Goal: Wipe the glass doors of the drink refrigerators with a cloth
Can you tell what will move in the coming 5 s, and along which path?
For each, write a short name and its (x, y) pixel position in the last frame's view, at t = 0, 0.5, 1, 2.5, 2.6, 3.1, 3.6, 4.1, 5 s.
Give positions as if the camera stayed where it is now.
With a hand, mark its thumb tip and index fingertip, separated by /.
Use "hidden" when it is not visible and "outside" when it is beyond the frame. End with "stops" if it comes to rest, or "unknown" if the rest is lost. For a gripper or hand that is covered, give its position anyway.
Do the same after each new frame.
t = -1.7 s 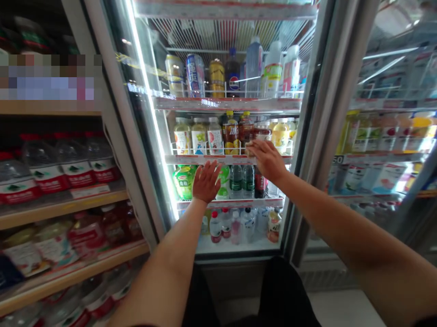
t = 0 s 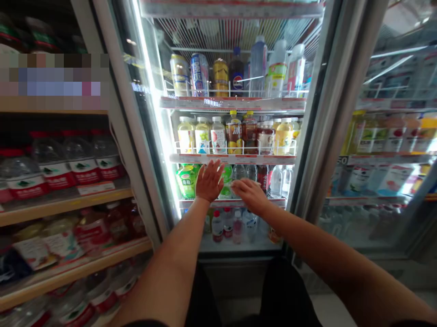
beige cleaning cloth: (242, 188) (237, 166) (231, 155) (245, 148) (242, 145) (238, 146) (233, 159) (232, 169) (230, 176)
left hand: (221, 179)/(224, 165) (222, 179)/(224, 166) (222, 177)/(221, 163) (246, 169)/(254, 153) (243, 165)/(248, 148) (238, 164)/(244, 147) (232, 173)/(239, 156) (232, 179)/(239, 164) (235, 186)/(239, 171)
right hand: (238, 193)/(229, 188) (233, 168)/(225, 164) (232, 163)/(221, 153) (257, 185)/(259, 152) (257, 185)/(259, 151) (256, 185)/(259, 151) (255, 184)/(259, 151) (256, 185)/(259, 152) (259, 184)/(260, 151)

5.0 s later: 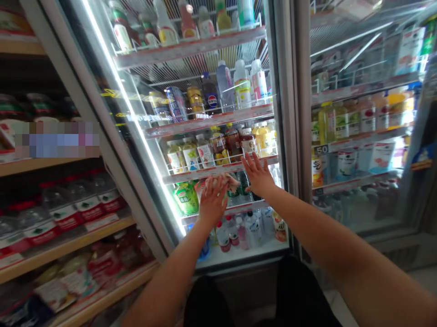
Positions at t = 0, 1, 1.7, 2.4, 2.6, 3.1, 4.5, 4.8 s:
beige cleaning cloth: (218, 185) (200, 180) (233, 199) (220, 183) (230, 199) (223, 210) (197, 196) (203, 187)
left hand: (225, 194)/(226, 180) (209, 192)/(205, 177) (232, 211)/(233, 195) (227, 199)/(224, 184) (231, 211)/(231, 195) (225, 221)/(224, 204) (203, 205)/(197, 190) (208, 198)/(203, 183)

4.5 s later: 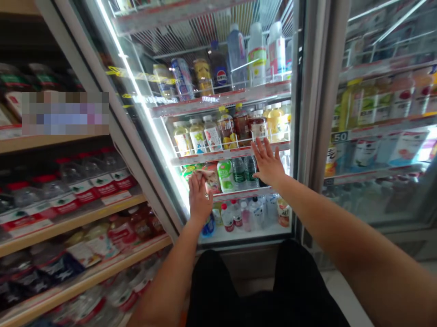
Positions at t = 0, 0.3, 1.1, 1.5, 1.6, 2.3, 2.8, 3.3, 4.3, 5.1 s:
beige cleaning cloth: (203, 179) (209, 170) (223, 140) (225, 135) (231, 135) (221, 128) (212, 140) (199, 152) (196, 177) (226, 179)
left hand: (209, 187)/(203, 173) (214, 181)/(209, 167) (229, 159)/(227, 142) (233, 153)/(230, 136) (236, 152)/(234, 135) (229, 147)/(226, 130) (217, 159)/(215, 142) (207, 167)/(202, 152) (203, 190)/(199, 175) (229, 194)/(229, 179)

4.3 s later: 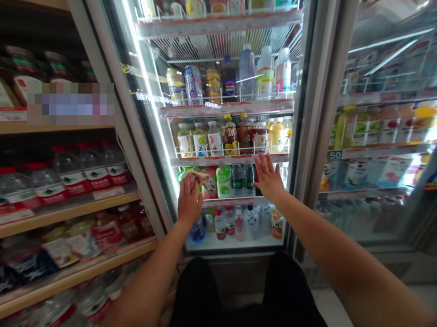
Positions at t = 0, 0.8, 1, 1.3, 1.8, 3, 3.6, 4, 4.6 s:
beige cleaning cloth: (195, 181) (225, 185) (239, 196) (236, 177) (242, 186) (222, 199) (208, 192) (199, 181) (190, 203)
left hand: (201, 194)/(198, 179) (226, 200)/(228, 185) (238, 208)/(244, 194) (236, 192)/(239, 176) (240, 195)/(248, 186) (220, 209)/(226, 197) (211, 205)/(211, 191) (201, 194)/(198, 181) (197, 210)/(192, 198)

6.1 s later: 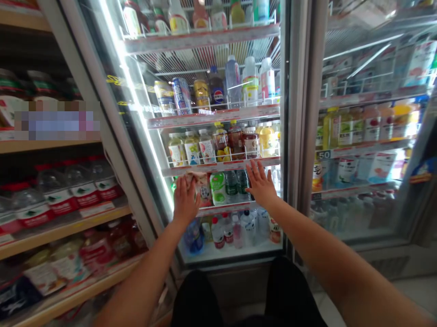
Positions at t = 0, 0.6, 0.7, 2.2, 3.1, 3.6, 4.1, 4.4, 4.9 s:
beige cleaning cloth: (193, 180) (206, 170) (222, 189) (168, 168) (173, 198) (173, 198) (180, 204) (186, 194) (197, 184)
left hand: (199, 192)/(194, 178) (209, 184)/(208, 169) (219, 202)/(225, 189) (179, 180)/(169, 168) (181, 208)/(175, 196) (181, 208)/(175, 196) (188, 213)/(181, 201) (194, 205)/(188, 192) (204, 195)/(198, 182)

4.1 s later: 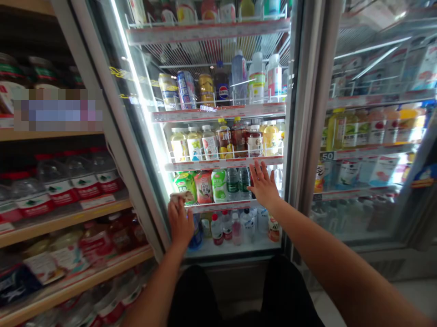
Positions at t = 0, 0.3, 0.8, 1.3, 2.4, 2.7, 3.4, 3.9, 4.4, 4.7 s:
beige cleaning cloth: (181, 200) (188, 189) (199, 180) (222, 182) (214, 162) (186, 149) (180, 166) (174, 143) (221, 151) (233, 163)
left hand: (189, 209)/(182, 197) (195, 201)/(189, 188) (206, 191)/(201, 178) (225, 195)/(225, 181) (215, 171)/(217, 160) (191, 160)/(190, 149) (183, 175)/(183, 163) (183, 154)/(176, 142) (222, 164)/(224, 151) (229, 174)/(235, 163)

